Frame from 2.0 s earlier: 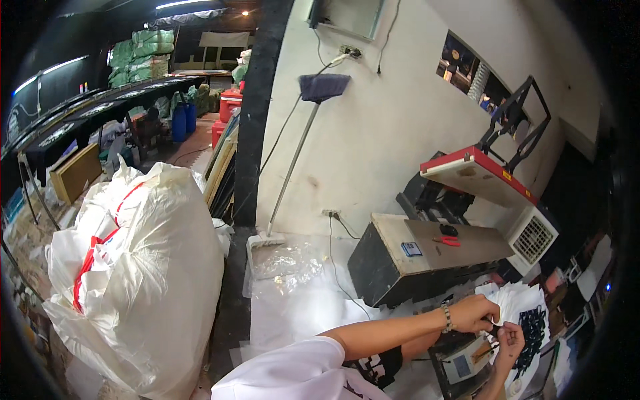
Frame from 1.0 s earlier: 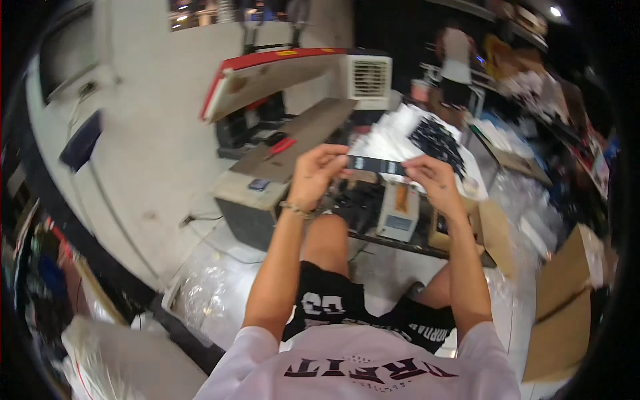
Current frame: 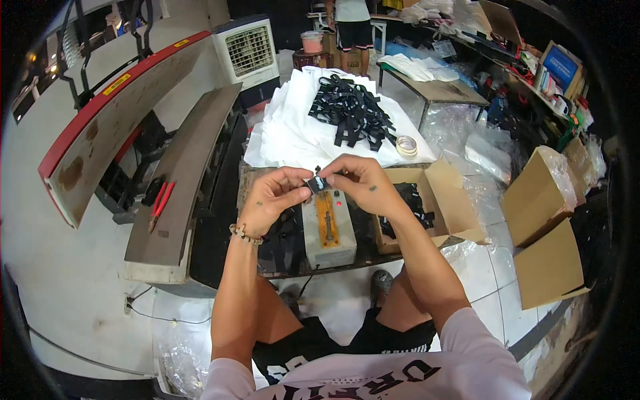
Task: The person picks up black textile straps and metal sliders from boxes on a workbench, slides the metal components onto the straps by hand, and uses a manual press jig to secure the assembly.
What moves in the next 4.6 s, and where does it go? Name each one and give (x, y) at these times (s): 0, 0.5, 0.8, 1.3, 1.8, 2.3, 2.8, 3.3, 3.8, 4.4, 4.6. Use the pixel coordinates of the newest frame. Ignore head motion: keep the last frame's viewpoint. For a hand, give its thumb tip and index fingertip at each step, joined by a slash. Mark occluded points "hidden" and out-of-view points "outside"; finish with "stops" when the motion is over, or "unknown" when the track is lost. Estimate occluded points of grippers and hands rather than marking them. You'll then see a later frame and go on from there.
short black label strap: (315, 184) (318, 192) (320, 195) (320, 200) (320, 201) (306, 201) (323, 192) (322, 192) (324, 198) stops
left hand: (307, 189)/(310, 176) (313, 191)/(313, 186) (313, 194)/(313, 191) (313, 198)/(315, 194) (314, 200)/(316, 196) (302, 200)/(304, 196) (319, 199)/(319, 187) (311, 192)/(309, 187) (314, 195)/(313, 193) stops
right hand: (332, 180)/(323, 176) (328, 192)/(326, 189) (330, 193)/(329, 191) (330, 197)/(328, 195) (329, 199)/(328, 196) (352, 192)/(349, 188) (329, 194)/(326, 180) (337, 190)/(334, 186) (336, 195)/(335, 191) stops

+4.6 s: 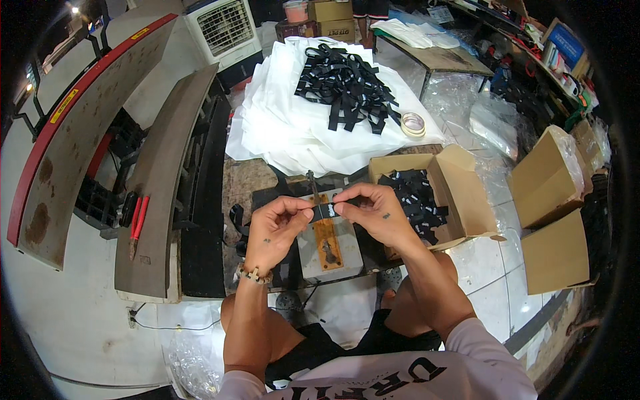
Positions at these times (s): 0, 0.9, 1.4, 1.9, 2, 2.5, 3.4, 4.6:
short black label strap: (323, 211) (396, 183) hidden hidden hidden hidden hidden hidden
long black label strap: hidden (273, 212) (272, 192) (237, 178) (224, 244) (248, 296) (324, 331) (231, 277)
left hand: (311, 212)/(310, 207) (271, 206)/(263, 199) (258, 175)/(259, 171) (192, 150)/(201, 133) (166, 200)/(181, 183) (216, 256)/(222, 252) (257, 213)/(260, 200) (238, 302)/(232, 263)
right hand: (338, 208)/(336, 203) (392, 190)/(397, 176) (367, 307)/(366, 304) (300, 346)/(295, 339) (285, 342)/(276, 327) (258, 318)/(255, 319) (327, 333)/(327, 328) (241, 224)/(241, 215)

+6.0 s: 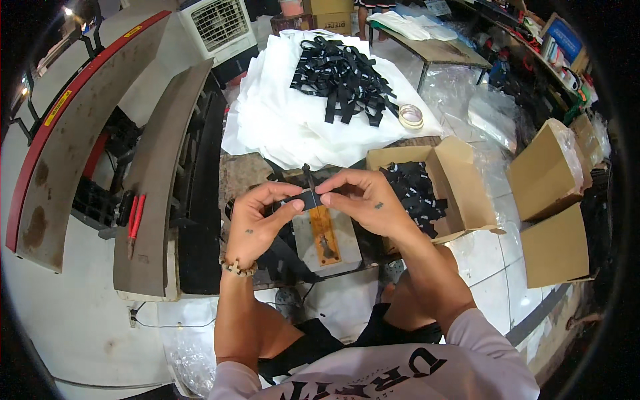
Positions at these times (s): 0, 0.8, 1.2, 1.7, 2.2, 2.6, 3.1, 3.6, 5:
long black label strap: (303, 202) (311, 206) (311, 206) (305, 208) (284, 222) (315, 217) (313, 210) stops
left hand: (299, 204)/(298, 191) (303, 207)/(303, 199) (303, 208)/(303, 201) (302, 210)/(301, 202) (274, 220)/(276, 211) (296, 223)/(293, 209) (302, 211)/(301, 205) (303, 209)/(305, 203) (311, 216)/(306, 200)
right hand: (325, 199)/(319, 192) (328, 203)/(322, 196) (328, 204)/(322, 198) (333, 202)/(327, 196) (351, 179)/(351, 172) (340, 213)/(333, 197) (329, 207)/(326, 200) (329, 207)/(325, 201) (324, 213)/(318, 192)

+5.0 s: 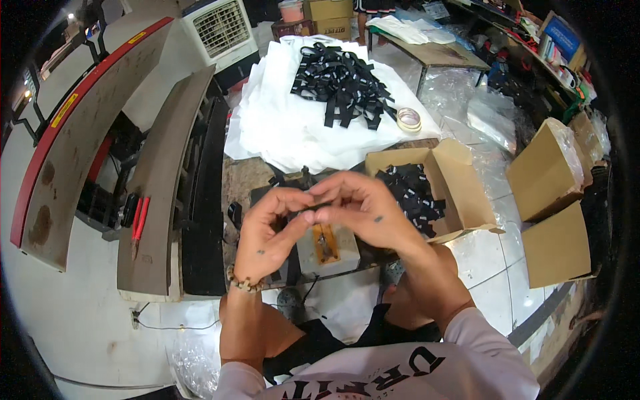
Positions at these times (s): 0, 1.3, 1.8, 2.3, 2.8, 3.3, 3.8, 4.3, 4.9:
long black label strap: (312, 209) (313, 211) (314, 211) (290, 212) (316, 219) (314, 211) (312, 210) (312, 211) (288, 209)
left hand: (310, 215)/(305, 200) (301, 213)/(302, 206) (303, 216)/(304, 209) (283, 213)/(285, 206) (308, 225)/(306, 212) (301, 217)/(298, 205) (299, 214)/(302, 206) (300, 215)/(302, 207) (279, 211)/(282, 204)
right hand: (322, 212)/(316, 193) (330, 205)/(327, 202) (329, 206)/(328, 203) (360, 195)/(359, 188) (329, 216)/(322, 196) (331, 207)/(330, 196) (328, 207)/(326, 202) (328, 209)/(326, 203) (380, 189)/(379, 180)

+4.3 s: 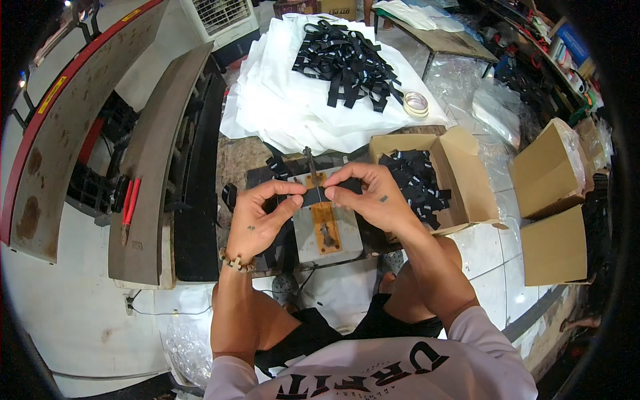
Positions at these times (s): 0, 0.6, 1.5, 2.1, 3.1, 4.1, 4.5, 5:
long black label strap: (313, 196) (286, 193) (317, 195) (317, 195) (310, 198) hidden hidden hidden
black strap with white logos: hidden hidden hidden hidden hidden (271, 165) (235, 159) (233, 178)
left hand: (300, 199)/(302, 191) (277, 195)/(280, 187) (303, 196)/(301, 187) (303, 194)/(305, 189) (301, 197)/(302, 190) (266, 166)/(261, 168) (241, 147)/(239, 153) (220, 189)/(220, 194)
right hand: (330, 194)/(328, 188) (385, 175)/(385, 164) (333, 189)/(328, 182) (334, 191)/(329, 186) (333, 193)/(329, 187) (364, 164)/(366, 160) (347, 141)/(345, 137) (244, 169)/(244, 161)

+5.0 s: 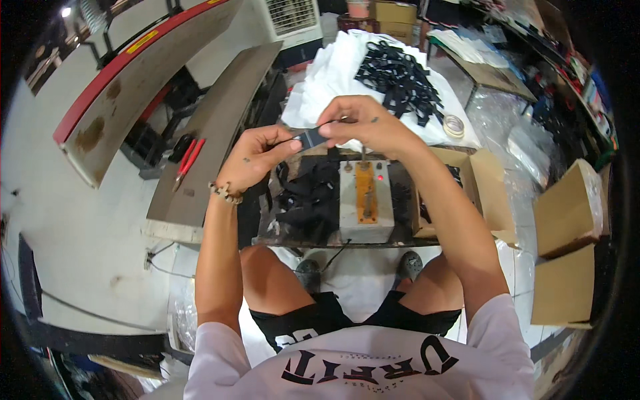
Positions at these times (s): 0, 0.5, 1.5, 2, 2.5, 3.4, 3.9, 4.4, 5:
black strap with white logos: (311, 138) (303, 142) (365, 169) (365, 172) (364, 173) (340, 186) (344, 223) (360, 196) (366, 164)
left hand: (298, 144)/(295, 149) (296, 150)/(296, 150) (354, 167)/(356, 163) (354, 170)/(358, 165) (353, 171)/(357, 167) (335, 193)/(332, 174) (314, 232)/(311, 211) (346, 194)/(347, 182) (356, 163)/(357, 154)
right hand: (323, 131)/(322, 127) (314, 135)/(312, 130) (376, 171)/(375, 166) (377, 171)/(374, 166) (376, 171)/(373, 167) (384, 169)/(383, 161) (383, 220)/(378, 204) (376, 198)/(374, 185) (377, 165)/(374, 160)

